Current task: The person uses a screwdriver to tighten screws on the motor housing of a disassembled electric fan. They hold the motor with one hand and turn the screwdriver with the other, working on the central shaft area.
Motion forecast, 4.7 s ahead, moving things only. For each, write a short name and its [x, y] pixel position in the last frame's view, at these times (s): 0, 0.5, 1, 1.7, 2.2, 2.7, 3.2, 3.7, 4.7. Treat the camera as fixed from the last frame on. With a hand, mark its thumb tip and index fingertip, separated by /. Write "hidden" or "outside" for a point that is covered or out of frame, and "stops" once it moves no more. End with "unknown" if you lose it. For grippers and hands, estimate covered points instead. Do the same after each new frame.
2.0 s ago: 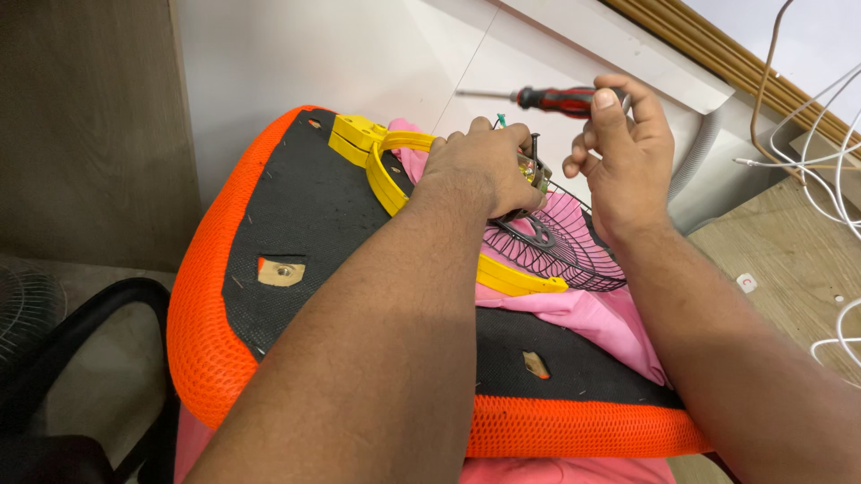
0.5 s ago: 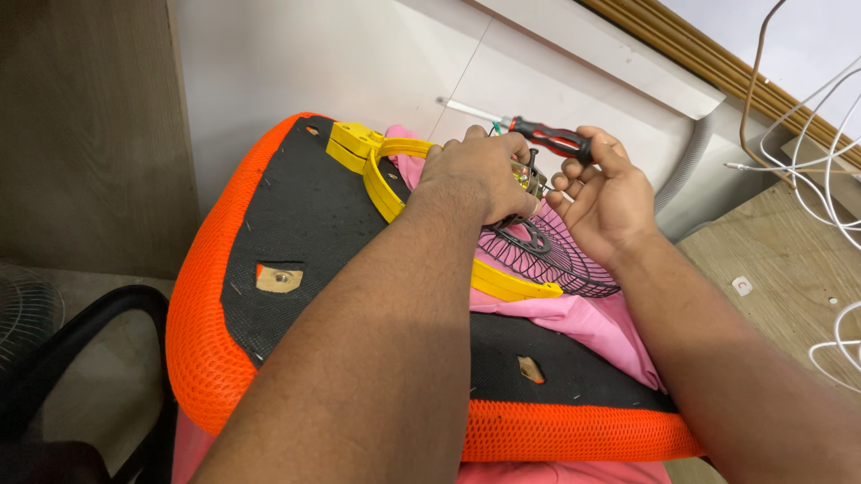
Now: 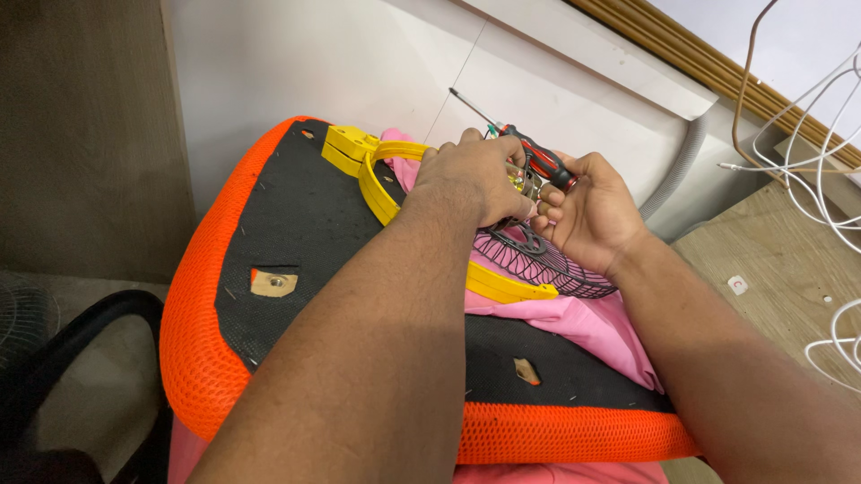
red and black screwdriver: [522, 144] [532, 137] [532, 144] [530, 145] [540, 127] [530, 144] stops
right hand: [567, 164]/[536, 160] [582, 158]/[553, 149] [578, 157]/[552, 158] [576, 161]/[549, 152] [590, 155]/[567, 146] [581, 158]/[554, 154] [577, 161]/[546, 159] [577, 162]/[547, 159] [580, 160]/[553, 158]

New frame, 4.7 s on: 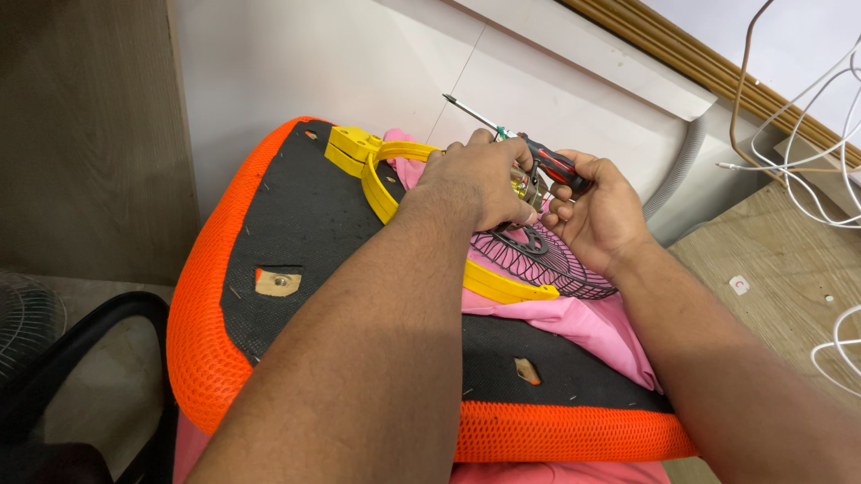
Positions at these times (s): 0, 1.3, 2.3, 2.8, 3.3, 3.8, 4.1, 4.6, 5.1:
red and black screwdriver: [531, 149] [532, 149] [525, 148] [551, 126] [534, 158] [548, 209] [559, 222] [538, 239] [536, 238]
left hand: [529, 229]/[520, 166] [527, 227]/[518, 161] [525, 222]/[504, 128] [524, 224]/[505, 118] [522, 223]/[523, 142] [525, 220]/[530, 158] [531, 213]/[532, 153] [526, 213]/[525, 154] [523, 201]/[525, 156]
right hand: [581, 159]/[554, 158] [576, 155]/[547, 156] [581, 164]/[552, 161] [598, 154]/[573, 148] [583, 164]/[565, 177] [549, 192]/[532, 207] [563, 208]/[549, 224] [530, 235]/[526, 225] [529, 226]/[521, 204]

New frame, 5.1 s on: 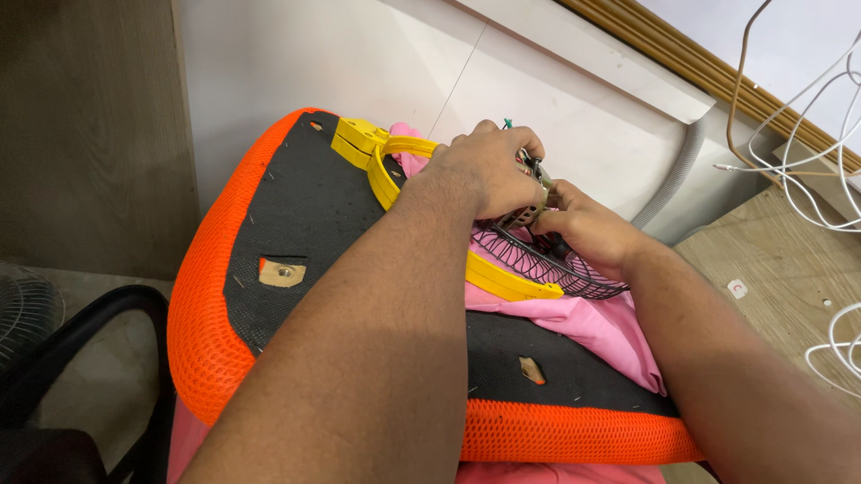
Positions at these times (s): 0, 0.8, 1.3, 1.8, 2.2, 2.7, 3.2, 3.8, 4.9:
red and black screwdriver: [541, 238] [536, 221] [522, 230] stops
metal fan motor with shaft: [533, 187] [513, 185] [511, 186] [515, 188] stops
black wire fan guard: [543, 259] [540, 251] [548, 246] [549, 248] stops
left hand: [530, 200]/[533, 154] [509, 155]/[510, 142] [505, 147]/[505, 145] [513, 149]/[509, 148] [512, 159]/[508, 153] stops
right hand: [535, 225]/[526, 203] [548, 240]/[531, 196] [528, 191]/[517, 193] [523, 200]/[526, 202] [523, 201]/[528, 199] [509, 192]/[515, 192] [508, 198]/[512, 199] [507, 200]/[508, 203] [517, 189]/[526, 186]

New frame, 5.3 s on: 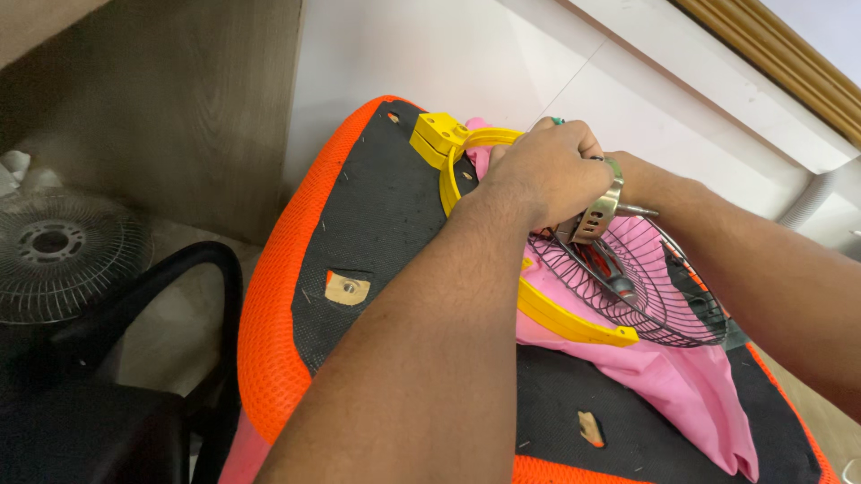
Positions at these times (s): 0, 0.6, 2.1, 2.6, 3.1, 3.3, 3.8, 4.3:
metal fan motor with shaft: [595, 203] [597, 204] [593, 201] [593, 210] [584, 202] [586, 202] [602, 193] [614, 216]
black wire fan guard: [627, 274] [628, 276] [613, 274] [612, 281] [606, 286] [605, 285] [608, 273] [604, 278]
small silver screw: hidden hidden [640, 170] [634, 183] [606, 134] [608, 135] [605, 120] [605, 138]
left hand: [600, 180]/[588, 168] [599, 179]/[591, 168] [615, 191]/[624, 149] [623, 194]/[623, 184] [598, 144]/[591, 142] [602, 143]/[595, 140] [599, 130]/[596, 126] [597, 154]/[586, 151]
right hand: [577, 203]/[579, 195] [581, 204]/[583, 200] [666, 174]/[658, 181] [654, 183]/[641, 194] [623, 198]/[607, 201] [612, 202]/[597, 212] [656, 177]/[654, 181] [656, 175]/[640, 175]

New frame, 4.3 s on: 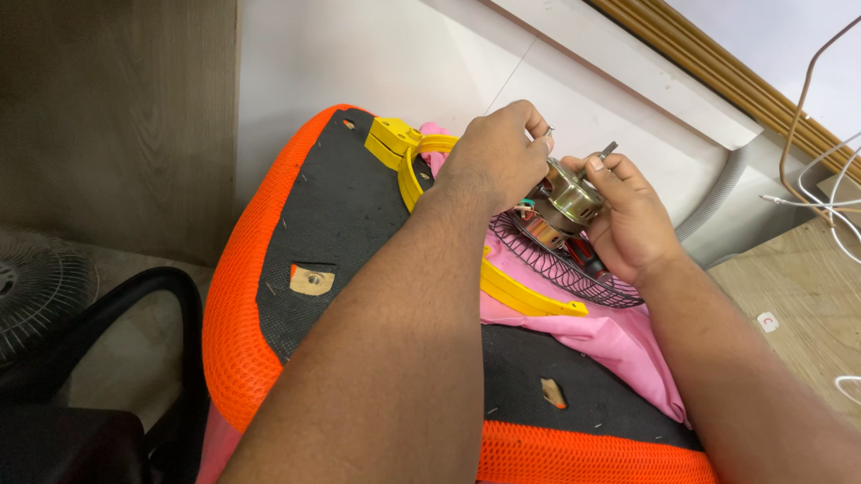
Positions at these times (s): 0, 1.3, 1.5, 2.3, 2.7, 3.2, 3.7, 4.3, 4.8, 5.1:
red and black screwdriver: [574, 247] [574, 247] [574, 247] [574, 247] [574, 247] [574, 247] [590, 253] [633, 184] [681, 159] [723, 164]
small silver screw: [549, 130] [561, 148] [562, 150] hidden hidden hidden hidden hidden hidden hidden
left hand: [544, 145]/[534, 144] [557, 156]/[562, 146] [558, 156]/[563, 150] [557, 166]/[563, 158] [567, 174]/[575, 167] [556, 184]/[552, 179] [554, 183]/[552, 178] [553, 184]/[547, 181] stops
right hand: [598, 162]/[584, 164] [582, 193]/[567, 170] [582, 195]/[564, 171] [584, 194]/[568, 171] [583, 194]/[569, 174] [603, 190]/[588, 177] [566, 245]/[560, 222] [635, 188]/[616, 159] [642, 162]/[626, 161] [695, 141]/[649, 160]

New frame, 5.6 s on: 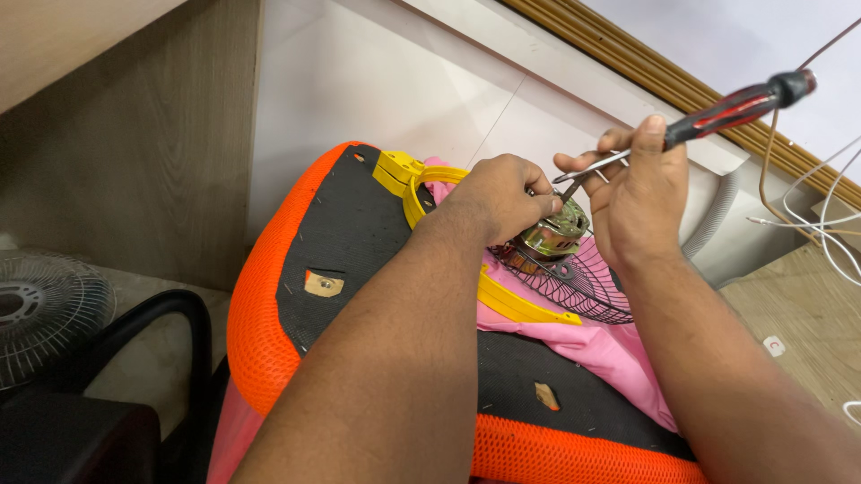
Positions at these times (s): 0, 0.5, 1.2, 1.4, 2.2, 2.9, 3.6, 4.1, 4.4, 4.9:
red and black screwdriver: [679, 132] [644, 109] [652, 136] [652, 145] [669, 164] [675, 173] [674, 173] [667, 174] [663, 180] [660, 180]
metal fan motor with shaft: [554, 230] [551, 233] [557, 238] [559, 240] [563, 236] [571, 228] [572, 230] [571, 232] [557, 233] [555, 230]
left hand: [555, 209]/[544, 209] [556, 209]/[537, 213] [563, 208]/[552, 211] [565, 207]/[555, 210] [576, 202]/[551, 204] [568, 200]/[543, 202] [568, 202]/[548, 202] [567, 175]/[548, 187] [547, 179]/[561, 161] [546, 171]/[557, 166]
right hand: [662, 120]/[637, 136] [603, 118]/[583, 113] [630, 141]/[596, 148] [634, 147]/[602, 161] [645, 158]/[615, 172] [648, 165]/[617, 175] [635, 162]/[603, 177] [633, 169]/[607, 182] stops

